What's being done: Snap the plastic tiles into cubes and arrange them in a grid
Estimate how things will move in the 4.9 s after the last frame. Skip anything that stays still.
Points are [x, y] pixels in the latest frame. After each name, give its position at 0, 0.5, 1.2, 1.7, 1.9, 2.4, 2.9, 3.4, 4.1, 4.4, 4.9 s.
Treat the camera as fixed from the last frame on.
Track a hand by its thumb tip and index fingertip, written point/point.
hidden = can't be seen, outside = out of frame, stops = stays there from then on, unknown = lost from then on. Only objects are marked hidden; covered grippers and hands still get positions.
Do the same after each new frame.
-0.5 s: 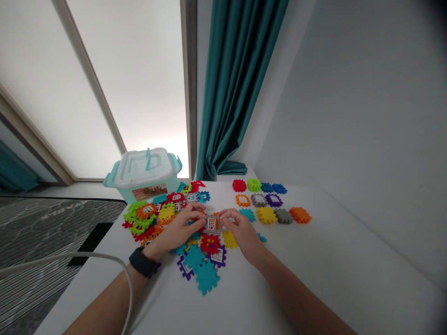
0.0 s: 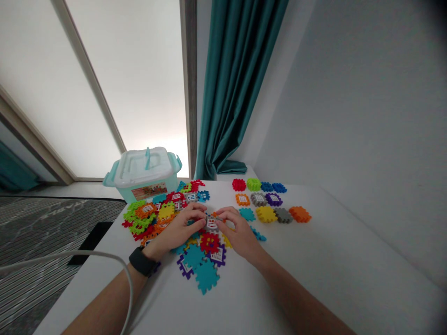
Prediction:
gray tile with white window: [212, 222] [211, 220] [210, 215] [211, 217] [211, 217] [220, 216] [243, 210] [263, 198] [259, 196] stops
left hand: [207, 220]/[209, 224] [207, 226]/[208, 220] [206, 225]/[204, 206] [206, 227]/[205, 208] [207, 226]/[205, 209] [217, 225]/[212, 209] [241, 220]/[237, 204] [251, 212]/[247, 202] [238, 215]/[234, 215] stops
right hand: [216, 221]/[216, 224] [221, 226]/[212, 224] [215, 228]/[218, 204] [216, 227]/[216, 207] [217, 226]/[214, 214] [225, 223]/[221, 214] [250, 220]/[248, 214] [271, 207]/[271, 205] [266, 201]/[264, 197] stops

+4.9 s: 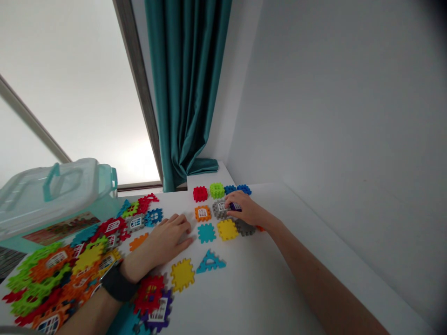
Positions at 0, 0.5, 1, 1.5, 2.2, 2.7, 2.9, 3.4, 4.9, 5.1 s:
left hand: [193, 238]/[190, 237] [193, 237]/[190, 236] [192, 237]/[190, 237] [191, 238]/[190, 237] [172, 237]/[172, 234] [142, 250]/[143, 247] [127, 255]/[130, 252] [111, 283]/[119, 269] [115, 277]/[121, 269] [116, 270]/[121, 270]
right hand: [228, 213]/[226, 210] [227, 214]/[223, 207] [228, 214]/[223, 207] [229, 213]/[224, 206] [200, 238]/[195, 234] [172, 263]/[168, 260] [163, 271]/[159, 270] [137, 286]/[129, 290] [153, 282]/[140, 276] [153, 281]/[140, 276]

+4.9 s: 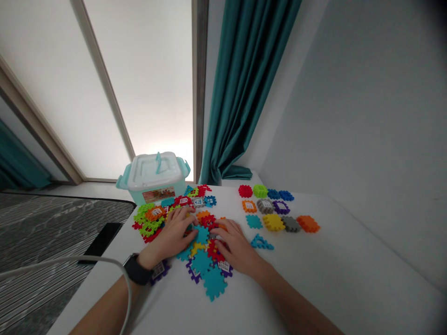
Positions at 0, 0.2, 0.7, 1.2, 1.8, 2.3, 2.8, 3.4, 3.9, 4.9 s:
turquoise square tile: [202, 234] [203, 234] [212, 232] [213, 229] [212, 229] [213, 229] [213, 233] [216, 233] [213, 238] [212, 233]
left hand: [195, 231]/[196, 228] [196, 226]/[198, 228] [204, 226]/[206, 226] [207, 239]/[208, 219] [206, 237]/[208, 218] [206, 238]/[207, 219] [205, 242]/[210, 224] [206, 239]/[207, 232] [201, 234]/[208, 230] [199, 240]/[205, 230]
right hand: [219, 242]/[210, 236] [219, 241]/[211, 235] [219, 231]/[218, 235] [224, 228]/[221, 224] [219, 240]/[215, 218] [221, 240]/[216, 218] [218, 245]/[214, 223] [217, 247]/[217, 225] [217, 250]/[214, 225] [214, 247]/[217, 229]

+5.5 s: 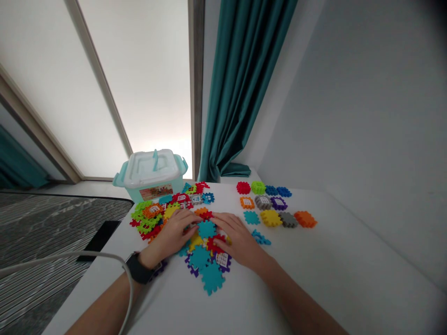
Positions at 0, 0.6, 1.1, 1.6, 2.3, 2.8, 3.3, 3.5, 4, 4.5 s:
turquoise square tile: [207, 230] [208, 233] [211, 229] [227, 220] [259, 215] stops
left hand: [197, 226]/[202, 224] [198, 226]/[199, 228] [204, 242]/[207, 220] [216, 231]/[215, 214] [248, 224]/[246, 211] [248, 223]/[246, 211] [248, 223]/[246, 211] [248, 224]/[245, 212] [246, 222]/[242, 211] [230, 228]/[230, 225]
right hand: [216, 239]/[208, 222] [214, 243]/[208, 228] [217, 239]/[215, 230] [229, 229]/[226, 221] [275, 219]/[267, 217] [269, 224]/[261, 222] [267, 225]/[258, 223] [267, 226]/[258, 224] [265, 226]/[257, 223] [251, 240]/[243, 236]

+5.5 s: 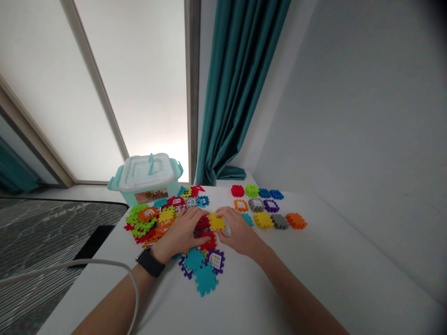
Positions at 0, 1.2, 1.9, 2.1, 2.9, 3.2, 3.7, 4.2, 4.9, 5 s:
left hand: [209, 238]/[210, 218] [208, 232]/[213, 215] [214, 233]/[218, 220] [211, 228]/[216, 216] [210, 228]/[211, 213] [210, 229]/[212, 213] [211, 229]/[212, 213] [211, 230]/[211, 213] [209, 229]/[210, 223] [207, 227]/[210, 222]
right hand: [221, 231]/[216, 221] [226, 230]/[220, 226] [227, 229]/[222, 230] [227, 226]/[225, 226] [228, 225]/[223, 217] [226, 227]/[222, 216] [226, 229]/[220, 213] [226, 229]/[220, 212] [223, 233]/[218, 217] [222, 234]/[217, 216]

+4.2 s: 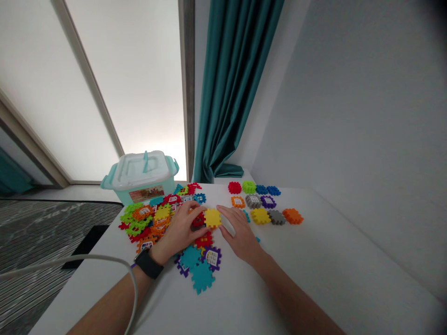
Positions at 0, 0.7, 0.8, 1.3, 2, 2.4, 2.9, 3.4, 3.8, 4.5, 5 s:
yellow square tile: [212, 218] [213, 220] [213, 220] [211, 229] [214, 223] [214, 222] [211, 225] [214, 222] [215, 220] [242, 216] [263, 212]
left hand: [207, 227]/[207, 210] [204, 226]/[206, 220] [203, 224]/[206, 218] [201, 225]/[209, 222] [207, 232]/[208, 224] [207, 231]/[209, 222] [200, 228]/[207, 220] [208, 231]/[210, 216] [209, 230]/[209, 214] [237, 225]/[236, 212] [261, 222]/[257, 209]
right hand: [222, 225]/[215, 208] [219, 229]/[214, 213] [218, 230]/[213, 213] [215, 240]/[211, 221] [214, 235]/[219, 221] [214, 233]/[218, 218] [217, 235]/[212, 216] [219, 231]/[216, 213] [219, 229]/[218, 210] [248, 225]/[244, 210] [271, 220]/[266, 213]

